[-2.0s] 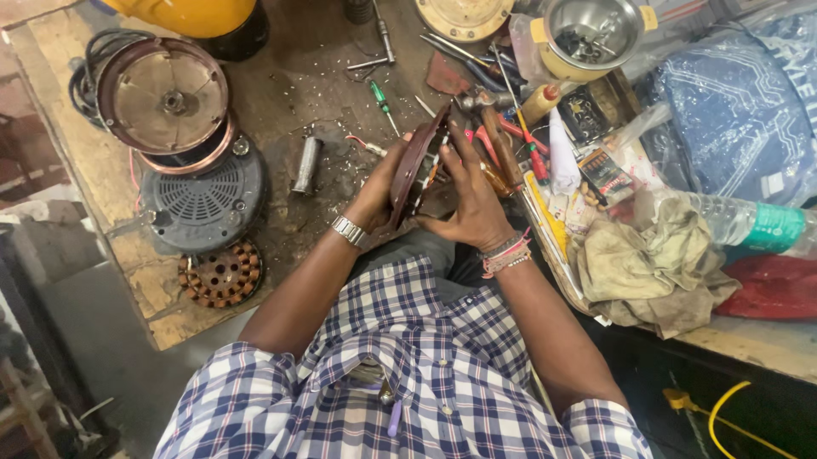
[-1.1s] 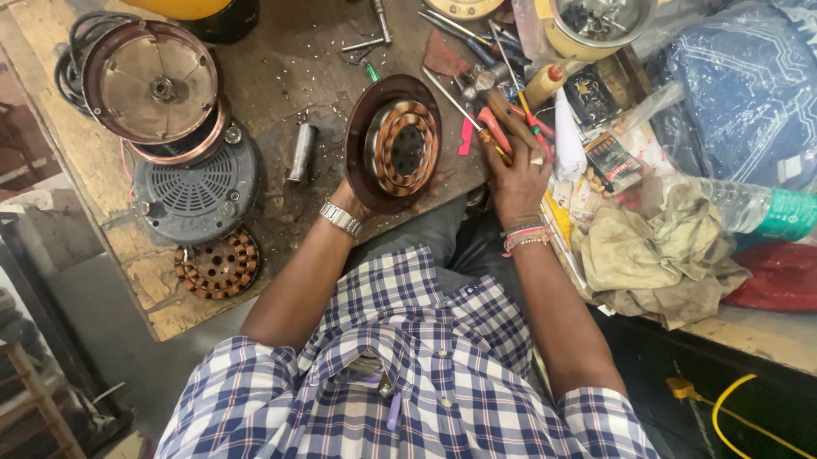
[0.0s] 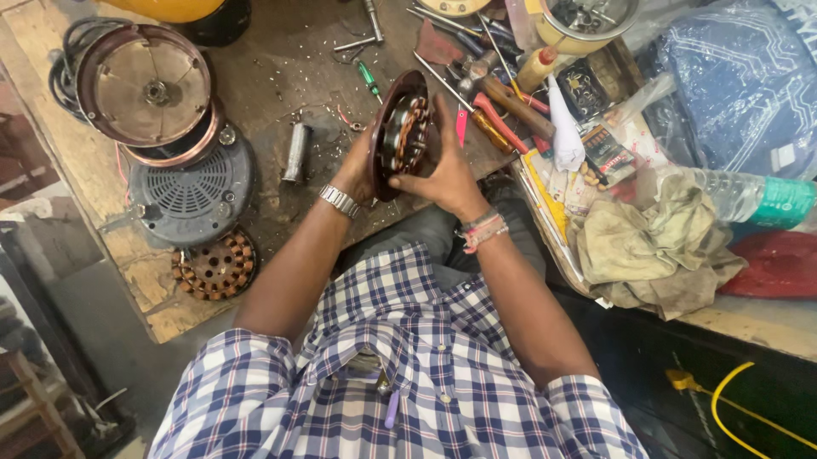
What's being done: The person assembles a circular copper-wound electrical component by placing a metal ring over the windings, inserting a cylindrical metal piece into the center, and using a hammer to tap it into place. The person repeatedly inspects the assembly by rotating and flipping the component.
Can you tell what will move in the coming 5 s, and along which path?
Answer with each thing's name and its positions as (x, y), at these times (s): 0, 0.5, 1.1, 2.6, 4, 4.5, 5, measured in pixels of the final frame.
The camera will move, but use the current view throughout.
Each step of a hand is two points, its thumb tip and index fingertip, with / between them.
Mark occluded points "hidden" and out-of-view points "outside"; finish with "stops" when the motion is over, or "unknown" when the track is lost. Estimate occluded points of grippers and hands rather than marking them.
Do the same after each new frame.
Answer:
maroon motor cover with copper-wound stator: (401, 134) (411, 134) (426, 130) (418, 110) stops
copper-coloured metal ring: (168, 143) (168, 143) (168, 143) (193, 136) (194, 113) (202, 137) (395, 176)
maroon round cover with beige ribbed interior: (144, 87) (144, 87) (144, 87) (146, 85) hidden (167, 84) (167, 84)
left hand: (380, 115)/(411, 124) (386, 108)/(417, 132) (388, 110)/(387, 122) (189, 160)/(183, 143) (164, 122)/(167, 104) (184, 167)/(181, 142) (354, 230)/(370, 196)
right hand: (392, 184)/(443, 96) (394, 171)/(438, 90) (411, 165)/(461, 91) (445, 184)/(497, 141) (440, 225)/(444, 202) (437, 230)/(439, 210) (443, 186)/(436, 158)

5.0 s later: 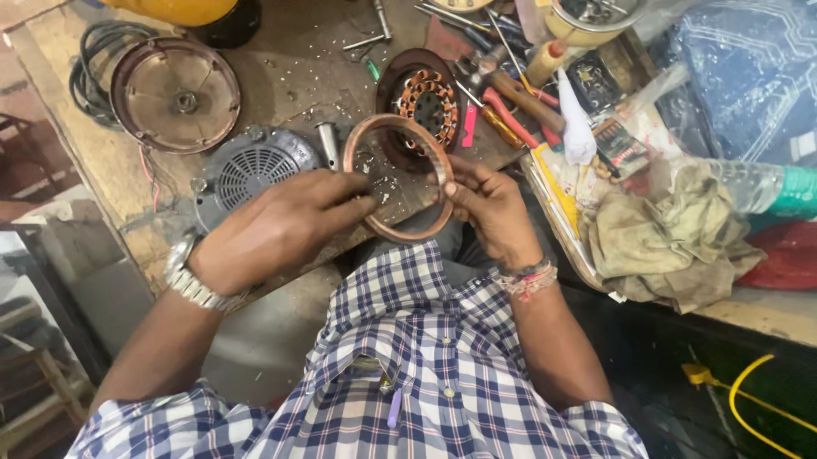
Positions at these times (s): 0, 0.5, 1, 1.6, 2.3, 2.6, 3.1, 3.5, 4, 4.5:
copper-coloured metal ring: (398, 177) (454, 105) (444, 106) (440, 109) (436, 114) (438, 111) (432, 110) (433, 108) (428, 112) (433, 107)
left hand: (356, 231)/(372, 197) (420, 105)/(428, 71) (405, 103)/(418, 61) (407, 111)/(411, 70) (411, 120)/(389, 72) (414, 116)/(396, 64) (392, 103)/(390, 67) (387, 104)/(387, 71) (389, 107)/(389, 74) (402, 101)/(392, 72)
right hand: (448, 186)/(442, 158) (479, 132)/(482, 112) (468, 133)/(469, 119) (457, 138)/(461, 120) (456, 145)/(460, 125) (430, 154)/(488, 86) (402, 159)/(450, 56) (396, 157)/(450, 59) (394, 153)/(443, 55) (402, 152)/(469, 62)

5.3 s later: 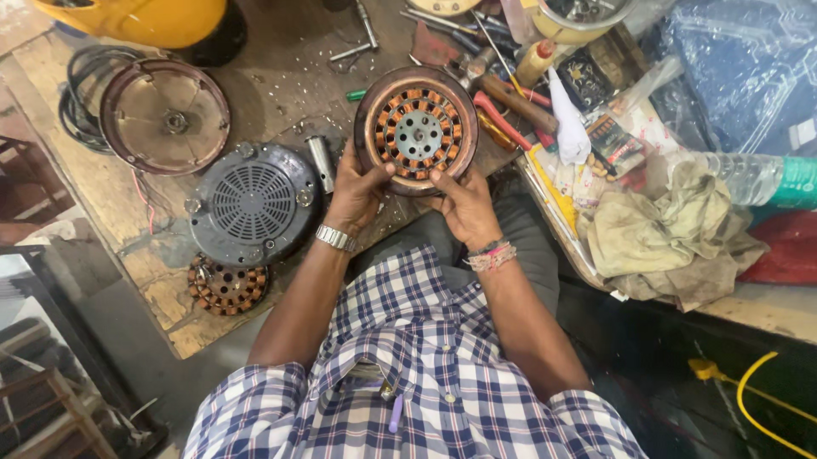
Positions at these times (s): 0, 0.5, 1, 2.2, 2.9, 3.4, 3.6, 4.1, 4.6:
maroon motor cover with copper-wound stator: (416, 131) (415, 137) (408, 142) (404, 150) (403, 148) (404, 151) (406, 155) (373, 167) (355, 145)
copper-coloured metal ring: (417, 133) (420, 138) (415, 140) (415, 150) (413, 148) (409, 147) (415, 152) hidden hidden
left hand: (393, 166)/(375, 127) (358, 128)/(367, 128) (370, 120)/(375, 110) (386, 151)/(373, 118) (381, 143)/(368, 116) (370, 150)/(368, 133) (383, 152)/(381, 130) (374, 136)/(386, 130) (366, 143)/(358, 125)
right hand: (436, 173)/(435, 152) (438, 176)/(441, 153) (468, 129)/(452, 123) (473, 141)/(456, 123) (440, 162)/(451, 126) (432, 163)/(450, 118) (435, 161)/(454, 117) (415, 191)/(389, 181) (415, 183)/(390, 173)

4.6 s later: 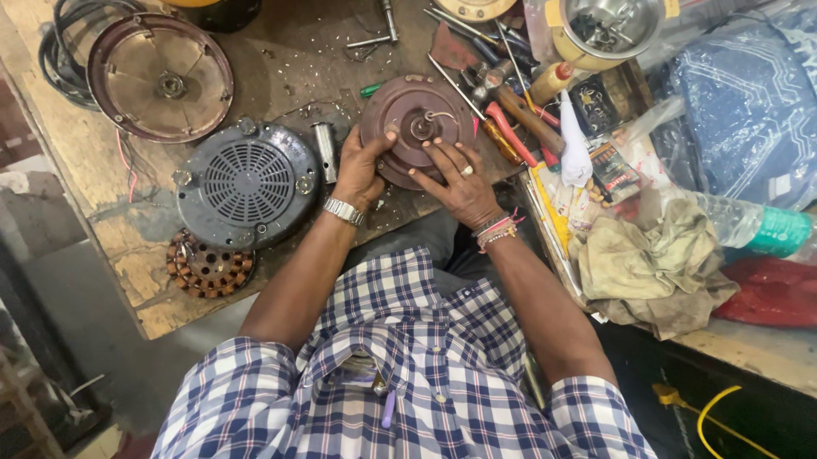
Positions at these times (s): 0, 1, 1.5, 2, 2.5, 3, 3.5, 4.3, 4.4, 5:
maroon motor cover with copper-wound stator: (416, 131) (436, 157) (436, 157) (436, 157) (436, 157) (436, 157) (436, 157) (436, 157) (436, 157) (436, 138)
steel cylindrical tube: (325, 152) (327, 124) (392, 118) (491, 109) (468, 98) (447, 87) (385, 60) (433, 91) (439, 98) (440, 103)
left hand: (392, 135)/(384, 116) (347, 125)/(324, 95) (330, 139)/(315, 100) (482, 134)/(503, 90) (509, 141)/(528, 134) (462, 106)/(471, 69) (401, 59)/(368, 18) (444, 98)/(423, 41) (452, 107)/(436, 47) (446, 138)/(413, 76)
right hand: (433, 182)/(412, 169) (494, 230)/(502, 212) (483, 231)/(488, 212) (490, 229)/(495, 212) (490, 231)/(497, 214) (489, 228)/(496, 211) (477, 151)/(481, 132) (440, 130)/(441, 125) (443, 135)/(444, 126) (475, 172)/(495, 154)

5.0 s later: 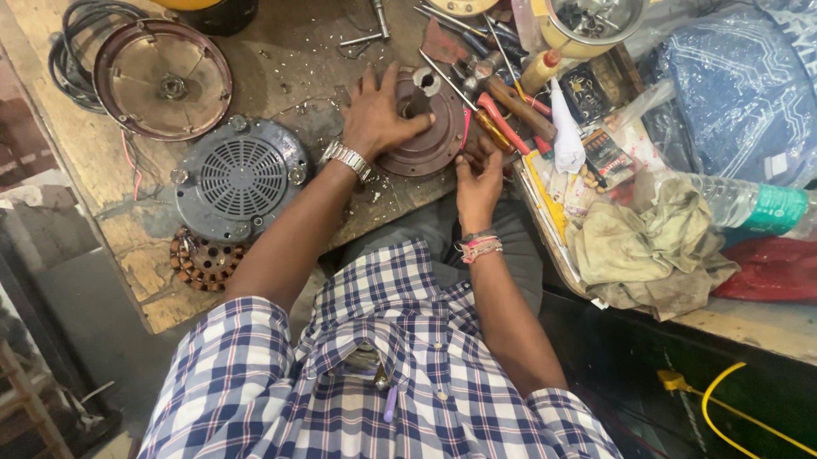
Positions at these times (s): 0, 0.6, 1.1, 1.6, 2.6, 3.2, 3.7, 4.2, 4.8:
maroon motor cover with copper-wound stator: (416, 124) (378, 62) (405, 92) (426, 154) (422, 153) (418, 155) (414, 156) (419, 153) (412, 159)
copper-coloured metal ring: hidden (406, 137) (313, 130) stops
steel cylindrical tube: (421, 92) (314, 24) (365, 50) (428, 132) (431, 129) (427, 129) (428, 135) (431, 136) (422, 141)
wooden-handled hammer: (513, 105) (513, 105) (513, 105) (513, 105) (521, 104) (480, 144) (478, 151) (516, 116) (473, 152)
left hand: (428, 124)/(391, 63) (364, 40)/(312, 9) (403, 65)/(363, 28) (438, 152)/(417, 105) (449, 146)/(441, 105) (444, 148)/(435, 107) (446, 152)/(442, 120) (445, 157)/(439, 121) (440, 158)/(437, 122)
right hand: (460, 158)/(479, 139) (409, 181)/(424, 152) (345, 196)/(346, 160) (515, 154)/(518, 137) (495, 145)/(512, 104) (484, 184)/(504, 139) (481, 184)/(500, 132) (482, 178)/(509, 142) (481, 188)/(504, 157)

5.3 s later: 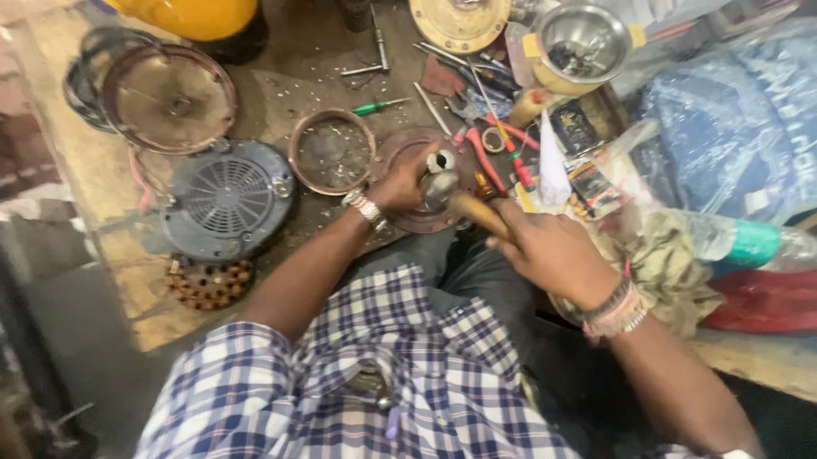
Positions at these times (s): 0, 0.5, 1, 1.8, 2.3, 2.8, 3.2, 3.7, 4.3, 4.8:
maroon motor cover with copper-wound stator: (424, 182) (428, 183) (424, 178) (427, 175) (427, 175) (428, 175) (426, 144) (427, 154) (451, 172) (451, 171)
steel cylindrical tube: (439, 163) (444, 166) (442, 166) (303, 56) (292, 95) (281, 130) stops
wooden-handled hammer: (475, 209) (477, 207) (489, 183) (508, 125) (501, 136) stops
left hand: (442, 194)/(445, 141) (449, 194)/(449, 140) (448, 188)/(450, 144) (313, 76)/(287, 48) (316, 122)/(291, 90) (446, 170)/(424, 124) (397, 119)/(434, 127) (400, 133)/(435, 140) (418, 140)/(420, 153) (417, 143)/(415, 156)
right hand: (490, 240)/(500, 201) (496, 234)/(502, 197) (502, 224)/(514, 190) (508, 156)/(524, 121) (471, 216)/(483, 201) (455, 236)/(456, 223) (447, 222)/(486, 183) (405, 209)/(471, 118) (444, 189)/(482, 139) (444, 193)/(478, 139)

